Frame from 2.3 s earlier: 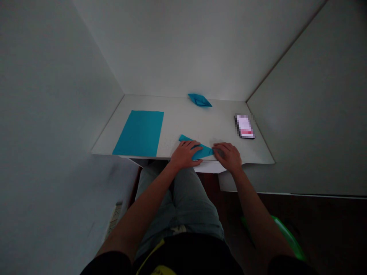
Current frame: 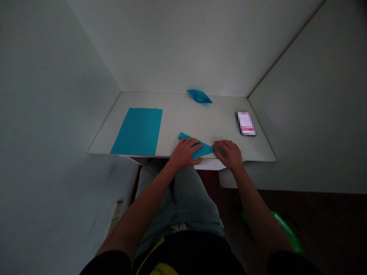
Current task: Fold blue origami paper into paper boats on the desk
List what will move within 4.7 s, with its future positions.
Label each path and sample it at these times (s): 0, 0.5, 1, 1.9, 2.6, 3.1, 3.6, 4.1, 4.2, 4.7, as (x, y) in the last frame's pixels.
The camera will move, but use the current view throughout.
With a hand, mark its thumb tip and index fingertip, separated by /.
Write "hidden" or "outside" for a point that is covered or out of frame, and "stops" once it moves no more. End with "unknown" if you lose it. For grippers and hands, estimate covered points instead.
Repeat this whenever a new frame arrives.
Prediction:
partly folded blue origami paper: (197, 147) (198, 147) (197, 146) (189, 133) (193, 136) (194, 136) (197, 137) (199, 140) (200, 139) (194, 134)
left hand: (201, 158)/(203, 146) (201, 158)/(203, 146) (201, 158)/(203, 146) (180, 130)/(182, 133) (194, 142)/(190, 135) (191, 140)/(174, 121) (186, 137)/(185, 128) (185, 145)/(190, 135) (188, 144)/(191, 136) (183, 136)/(184, 138)
right hand: (215, 148)/(213, 146) (215, 148)/(213, 146) (215, 148)/(213, 146) (215, 146)/(215, 143) (209, 141)/(208, 134) (205, 146)/(205, 135) (213, 138)/(209, 136) (216, 137)/(212, 133) (215, 137)/(212, 133) (211, 139)/(211, 135)

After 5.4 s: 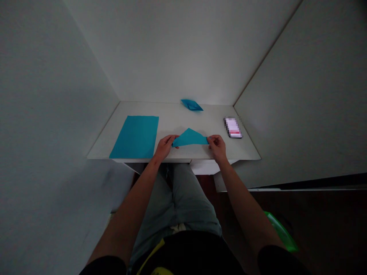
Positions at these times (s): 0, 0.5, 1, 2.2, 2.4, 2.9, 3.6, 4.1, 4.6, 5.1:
left hand: (175, 135)/(178, 136) (187, 152)/(183, 140) (178, 144)/(179, 140) (179, 142)/(175, 132) (178, 141)/(176, 138) (180, 141)/(177, 141) (179, 141)/(179, 140) (183, 146)/(182, 145) (180, 141)/(179, 140) (180, 140)/(175, 140)
right hand: (207, 137)/(210, 139) (210, 136)/(212, 137) (209, 139)/(210, 139) (198, 143)/(198, 137) (199, 143)/(199, 142) (204, 139)/(203, 136) (200, 143)/(199, 141) (197, 147)/(196, 143) (201, 140)/(201, 142) (203, 140)/(206, 140)

